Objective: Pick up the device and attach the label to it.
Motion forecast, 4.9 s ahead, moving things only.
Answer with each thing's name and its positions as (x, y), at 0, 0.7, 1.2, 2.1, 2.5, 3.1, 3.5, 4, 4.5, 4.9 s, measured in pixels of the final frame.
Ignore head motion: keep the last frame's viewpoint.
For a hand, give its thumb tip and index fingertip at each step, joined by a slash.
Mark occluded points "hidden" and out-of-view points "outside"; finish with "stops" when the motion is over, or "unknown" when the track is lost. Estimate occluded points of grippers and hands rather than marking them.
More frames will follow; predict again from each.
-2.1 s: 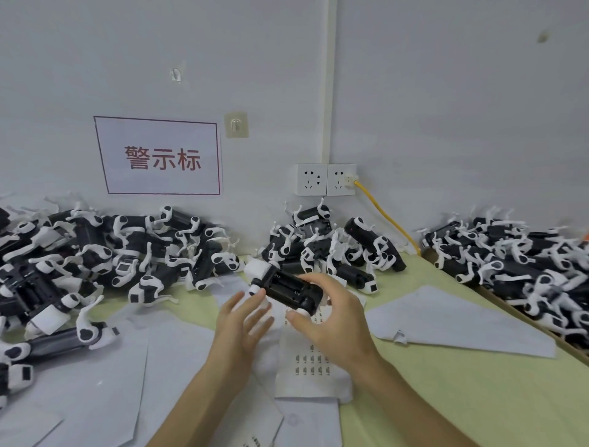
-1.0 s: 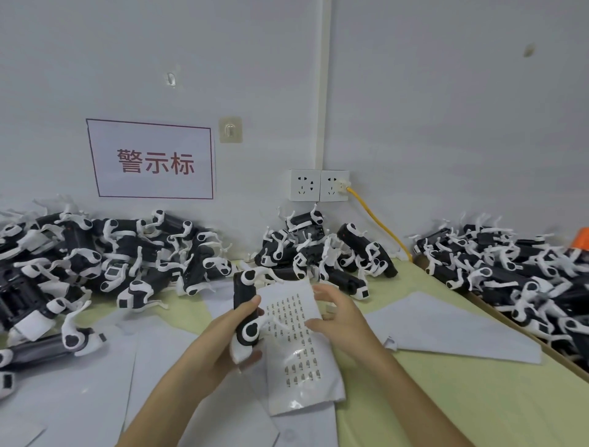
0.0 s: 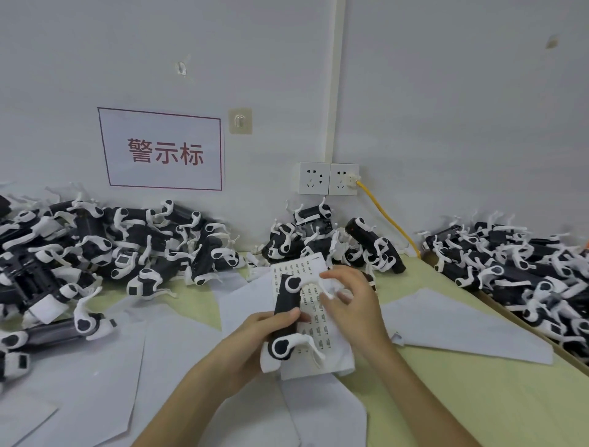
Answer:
black and white robot dog toy: (286, 319) (264, 309) (265, 310) (263, 304) (251, 295) (272, 304) (288, 311) (275, 312) (285, 315) (286, 316)
white label sheet: (313, 318) (299, 329) (299, 332) (301, 329) (304, 331) (304, 333) (312, 345) stops
left hand: (302, 310)/(314, 321) (280, 295)/(299, 302) (278, 296)/(296, 301) (281, 292)/(288, 300) (259, 279)/(281, 287) (287, 296)/(296, 297) (302, 308)/(306, 304) (294, 308)/(291, 298) (302, 316)/(293, 302) (304, 313)/(292, 305)
right hand: (322, 294)/(318, 277) (299, 325)/(296, 316) (297, 327)/(297, 323) (305, 306)/(296, 296) (304, 301)/(294, 282) (305, 299)/(306, 300) (307, 294)/(311, 298) (301, 297)/(300, 298) (297, 297)/(295, 301) (296, 299)/(295, 303)

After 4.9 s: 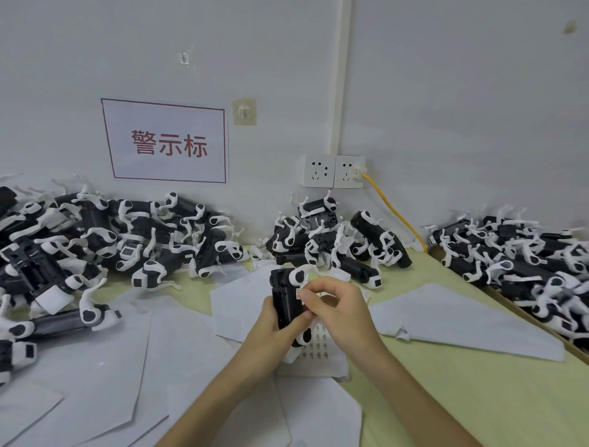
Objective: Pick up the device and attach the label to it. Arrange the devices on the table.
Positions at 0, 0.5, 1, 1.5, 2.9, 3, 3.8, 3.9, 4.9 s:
black and white robot dog toy: (290, 309) (292, 308) (292, 308) (293, 303) (282, 314) (283, 315) (326, 283) (357, 248) hidden
left hand: (308, 306)/(297, 298) (308, 307)/(298, 300) (310, 308)/(299, 301) (312, 306)/(307, 290) (280, 283)/(303, 295) (280, 287)/(303, 305) (250, 284)/(267, 300) (253, 287)/(269, 301) (245, 275)/(256, 281)
right hand: (300, 293)/(299, 296) (303, 290)/(302, 294) (303, 291)/(303, 296) (300, 288)/(299, 297) (327, 279)/(326, 285) (331, 272)/(327, 276) (355, 267)/(343, 285) (393, 238)/(375, 252) (254, 352)/(251, 294)

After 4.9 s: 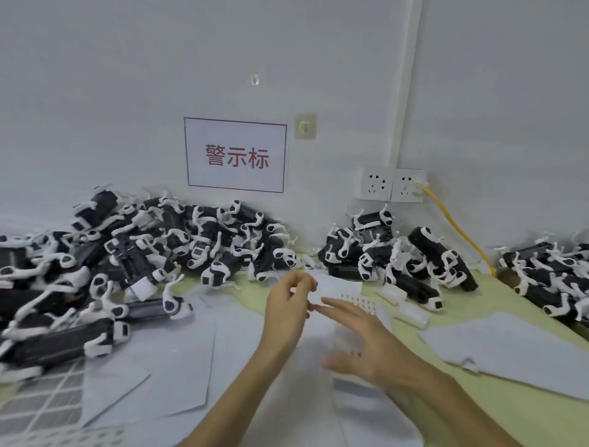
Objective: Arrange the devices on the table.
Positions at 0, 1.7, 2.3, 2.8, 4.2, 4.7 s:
white label sheet: (361, 318) (361, 318) (361, 318) (361, 318) (361, 318) (400, 366)
bunch of black and white robot dog toys: (189, 247) (169, 238) (252, 269) (290, 285) (273, 284) (273, 284)
black and white robot dog toy: hidden hidden hidden (326, 310) (328, 257) (326, 329)
mostly empty white label sheet: (294, 401) (294, 401) (294, 401) (294, 401) (319, 359) (296, 368)
left hand: (305, 284)/(316, 291) (142, 196)/(137, 209) (273, 280)/(271, 265) (306, 348)/(305, 286) (312, 234)/(328, 237) (321, 292)/(315, 285)
right hand: (313, 361)/(310, 303) (173, 236)/(186, 223) (301, 281)/(286, 276) (362, 293)/(348, 270) (316, 298)/(315, 307) (389, 345)/(398, 298)

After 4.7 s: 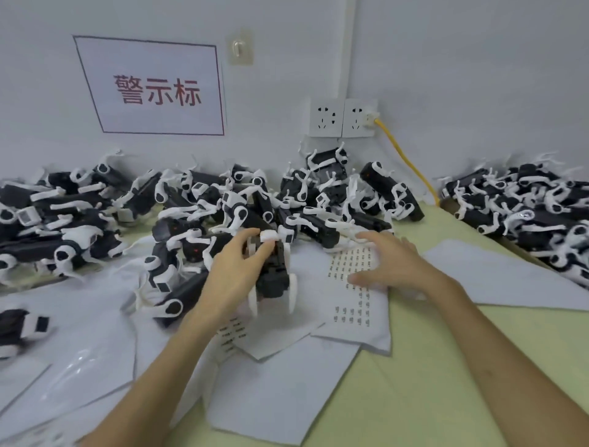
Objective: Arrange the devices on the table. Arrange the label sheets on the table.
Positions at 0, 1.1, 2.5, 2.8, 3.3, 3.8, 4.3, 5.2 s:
white label sheet: (353, 297) (354, 289) (328, 288) (341, 289) (337, 292) (362, 306) (361, 307) (377, 304)
black and white robot dog toy: (271, 272) (245, 261) stops
left hand: (271, 236)/(265, 230) (352, 300)/(356, 283) (320, 284)/(310, 255) (320, 288)/(307, 247) (320, 289)/(306, 251) (315, 254)/(323, 252) (313, 252)/(319, 260) (312, 266)/(328, 255)
right hand: (344, 279)/(352, 234) (363, 215)/(363, 204) (336, 274)/(334, 273) (342, 277)/(332, 269) (372, 270)/(353, 273) (347, 268)/(319, 247) (336, 264)/(315, 246) (322, 258)/(324, 260)

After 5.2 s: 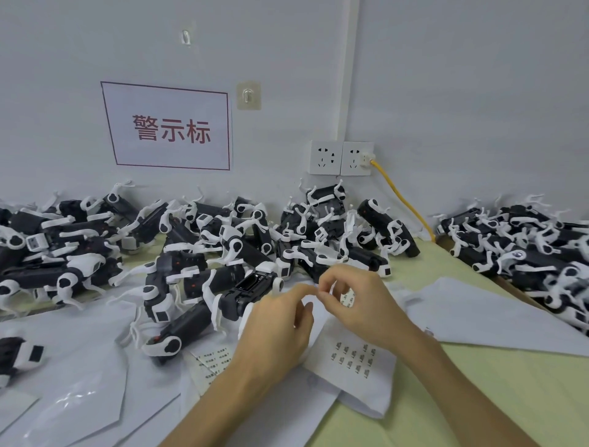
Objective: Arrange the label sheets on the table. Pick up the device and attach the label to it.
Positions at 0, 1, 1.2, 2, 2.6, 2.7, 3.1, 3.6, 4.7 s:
black and white robot dog toy: (246, 294) (267, 274) (280, 282) (313, 275) (298, 290) stops
left hand: (308, 301)/(324, 291) (291, 266)/(266, 259) (280, 261)/(300, 272) (291, 271)/(268, 262) (326, 306)/(314, 301) (323, 293)/(310, 291) (311, 288)/(306, 274) (312, 290)/(301, 281) (315, 292)/(300, 283)
right hand: (318, 293)/(320, 295) (289, 327)/(319, 238) (286, 319)/(304, 245) (311, 294)/(343, 227) (333, 263)/(342, 237) (342, 255)/(345, 245) (323, 277)/(322, 278) (313, 278)/(308, 284) (310, 279)/(308, 286)

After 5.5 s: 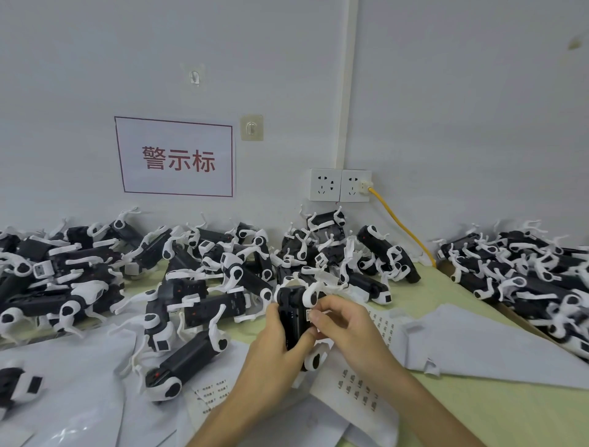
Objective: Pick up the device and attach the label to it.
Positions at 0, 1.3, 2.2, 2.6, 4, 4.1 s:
black and white robot dog toy: (295, 322) (301, 328) (295, 333) (296, 332) (308, 324) (319, 318)
left hand: (311, 325)/(299, 316) (321, 332)/(314, 312) (311, 344)/(314, 321) (313, 345)/(312, 322) (274, 281)/(302, 312) (264, 283)/(288, 308)
right hand: (308, 311)/(306, 317) (304, 313)/(305, 313) (303, 324)/(307, 337) (303, 317)/(298, 332) (336, 302)/(325, 306) (345, 292)/(336, 302)

